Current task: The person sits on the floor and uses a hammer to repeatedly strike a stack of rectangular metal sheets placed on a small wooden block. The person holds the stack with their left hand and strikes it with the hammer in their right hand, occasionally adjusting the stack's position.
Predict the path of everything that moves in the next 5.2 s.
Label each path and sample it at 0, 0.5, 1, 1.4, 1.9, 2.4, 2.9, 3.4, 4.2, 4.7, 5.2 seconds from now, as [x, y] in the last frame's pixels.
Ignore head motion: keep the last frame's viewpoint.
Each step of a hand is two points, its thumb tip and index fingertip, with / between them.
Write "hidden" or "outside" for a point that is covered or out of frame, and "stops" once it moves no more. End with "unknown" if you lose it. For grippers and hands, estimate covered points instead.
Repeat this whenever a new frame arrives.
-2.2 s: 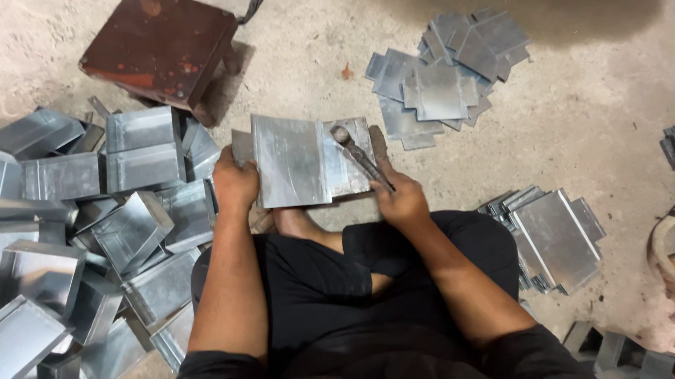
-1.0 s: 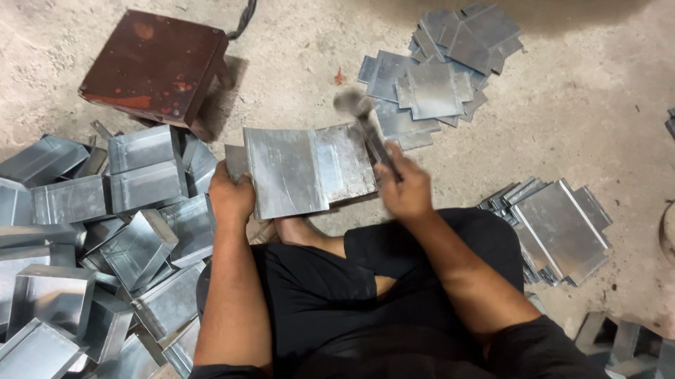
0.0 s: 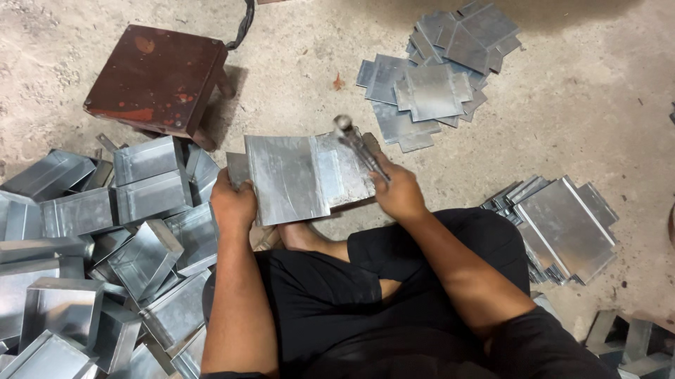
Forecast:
ball-peen hammer: [363, 152] [372, 180] [387, 183] [396, 184] [404, 180] [399, 180] [436, 164] [666, 152] [495, 211] [630, 247] [663, 162]
notched flat metal sheet: [286, 179] [280, 171] [283, 178] [290, 147] [320, 185] [328, 180] [290, 165] [291, 167] [294, 164] stops
left hand: [245, 180]/[231, 166] [244, 179]/[228, 165] [246, 185]/[234, 178] [265, 180]/[260, 172] [271, 208]/[265, 183] [297, 185]/[280, 190] [259, 177]/[252, 193] [277, 170]/[239, 190] [278, 169]/[246, 187] stops
right hand: [372, 174]/[375, 153] [383, 205]/[382, 184] [387, 193]/[384, 196] [391, 189]/[392, 195] [397, 187]/[398, 188] [393, 188]/[392, 189] [416, 195]/[412, 184] [625, 209]/[640, 187] [418, 195]/[421, 194] [589, 263]/[552, 217] [646, 198]/[579, 162]

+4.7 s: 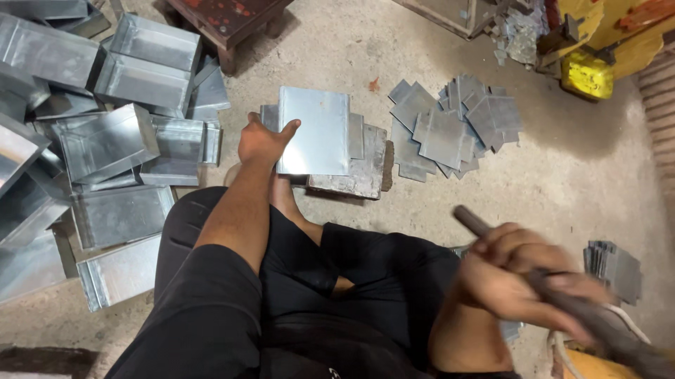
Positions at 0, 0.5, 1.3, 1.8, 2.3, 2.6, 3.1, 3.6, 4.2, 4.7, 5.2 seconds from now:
ball-peen hammer: [580, 307] [612, 265] [502, 273] [591, 305] [583, 232] [399, 189] [550, 305] [598, 268] [575, 244] [439, 150] [363, 165]
notched flat metal sheet: [313, 131] [317, 132] [313, 135] [312, 141] [311, 140] [313, 141] [314, 144] [313, 146] stops
left hand: [300, 125]/[255, 122] [305, 128]/[258, 120] [301, 133]/[253, 118] [299, 136]/[251, 113] [296, 138]/[250, 112] [299, 137]/[252, 110] [300, 142]/[255, 110] stops
right hand: [542, 312]/[536, 266] [591, 284]/[555, 243] [459, 264]/[441, 242] [565, 309]/[533, 257] [523, 233]/[499, 219] [396, 206]/[389, 209] [508, 297]/[491, 252] [528, 258]/[517, 235] [512, 235]/[499, 215] [412, 185]/[410, 188] [374, 175]/[378, 172]

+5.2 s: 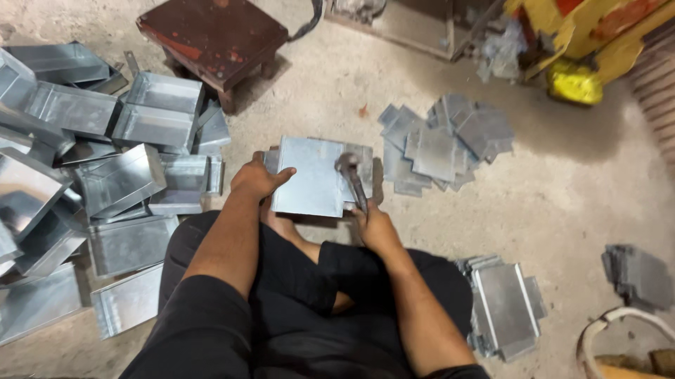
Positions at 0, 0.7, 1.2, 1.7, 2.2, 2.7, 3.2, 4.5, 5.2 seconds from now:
ball-peen hammer: [356, 186] [375, 180] [357, 190] [409, 187] [375, 178] [355, 165] [375, 201] [368, 218] [382, 213]
notched flat metal sheet: [310, 177] [309, 178] [310, 180] [305, 181] [303, 187] [298, 189] [290, 176] [287, 187] [326, 188]
left hand: [296, 173]/[257, 154] [296, 174]/[257, 159] [294, 175]/[255, 162] [290, 177]/[243, 164] [287, 181]/[240, 169] [282, 181]/[239, 172] [275, 169]/[230, 165] [250, 153]/[250, 156] [322, 244]/[319, 240]
right hand: [367, 194]/[371, 191] [374, 206]/[378, 205] [368, 203]/[375, 195] [381, 197]/[384, 189] [370, 192]/[380, 178] [356, 184]/[361, 186] [368, 215]/[376, 212] [363, 230]/[359, 237] [375, 221]/[372, 229]

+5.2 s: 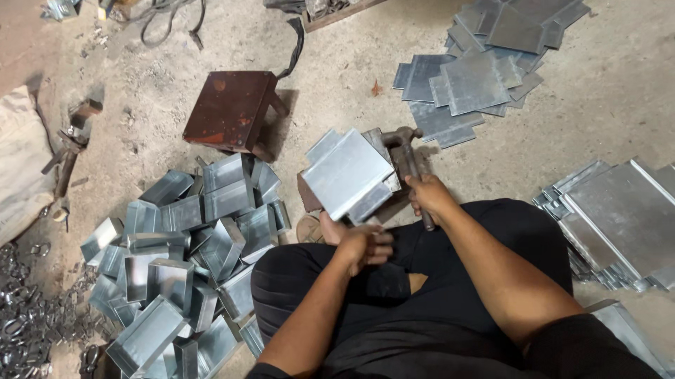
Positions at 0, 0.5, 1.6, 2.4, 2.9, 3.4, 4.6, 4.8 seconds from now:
ball-peen hammer: [411, 168] [425, 174] [408, 146] [364, 201] [459, 236] [525, 253] [525, 166] [498, 257]
notched flat metal sheet: [347, 175] [357, 185] [323, 171] [318, 168] [320, 168] [325, 170] [319, 173] [320, 173]
left hand: [366, 225]/[367, 221] [354, 167]/[326, 134] [286, 176]/[283, 191] [291, 172]/[281, 191] [292, 172]/[282, 191] [297, 173]/[285, 191] [294, 178]/[272, 187] [295, 177]/[271, 185]
right hand: [407, 180]/[410, 188] [417, 180]/[419, 188] [402, 184]/[407, 179] [384, 219]/[393, 213] [410, 233]/[407, 227] [492, 250]/[465, 230] [457, 192]/[449, 179] [432, 230]/[419, 210]

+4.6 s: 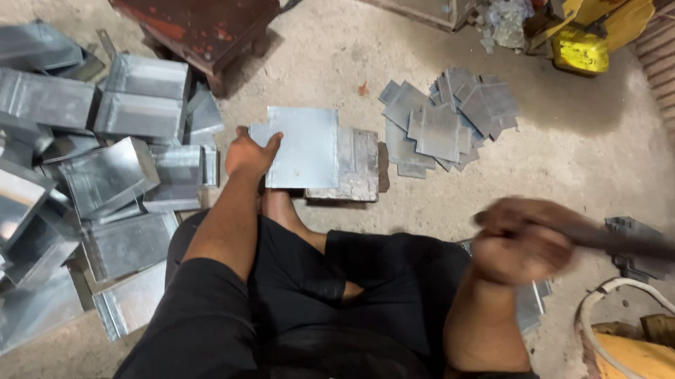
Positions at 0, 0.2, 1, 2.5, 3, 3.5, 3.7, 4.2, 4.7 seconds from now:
ball-peen hammer: [601, 239] [535, 294] [384, 184] [472, 149] [369, 166] [474, 234] [376, 168] [373, 182] [521, 251]
notched flat metal sheet: [302, 147] [302, 148] [307, 152] [302, 163] stops
right hand: [521, 234]/[516, 221] [469, 255]/[465, 234] [393, 197]/[393, 190] [438, 183]/[430, 188] [368, 186]/[371, 183] [428, 230]/[426, 211] [372, 187]/[372, 195] [379, 195]/[376, 189] [455, 228]/[439, 207]

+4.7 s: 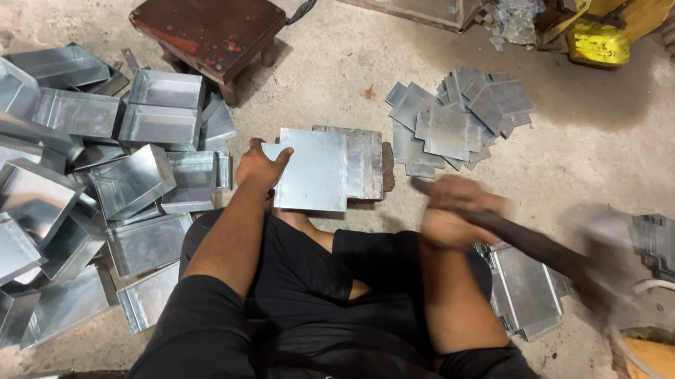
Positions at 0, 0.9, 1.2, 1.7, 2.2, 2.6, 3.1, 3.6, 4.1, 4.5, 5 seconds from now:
ball-peen hammer: [533, 243] [386, 149] [487, 212] [455, 135] [377, 141] [377, 170] [387, 196] [403, 197] [479, 183] [483, 219] [425, 194]
notched flat metal sheet: [311, 169] [308, 175] [307, 178] [306, 178] [305, 181] [299, 181] [296, 155] [340, 172] [321, 176] [319, 172] [315, 166]
left hand: [292, 151]/[258, 143] [287, 159]/[254, 157] [286, 162]/[253, 162] [286, 163]/[252, 162] [285, 163]/[252, 163] [274, 158]/[245, 159] [258, 146]/[260, 156] [286, 185]/[298, 169] [283, 157]/[254, 157] [288, 157]/[263, 159] [283, 153]/[260, 158]
right hand: [463, 222]/[446, 202] [390, 180]/[390, 185] [440, 200]/[432, 180] [434, 180]/[417, 175] [380, 178]/[381, 169] [378, 185]/[378, 189] [381, 204]/[378, 217] [395, 199]/[394, 195] [456, 201]/[496, 182] [450, 216]/[457, 209] [401, 207]/[414, 191]

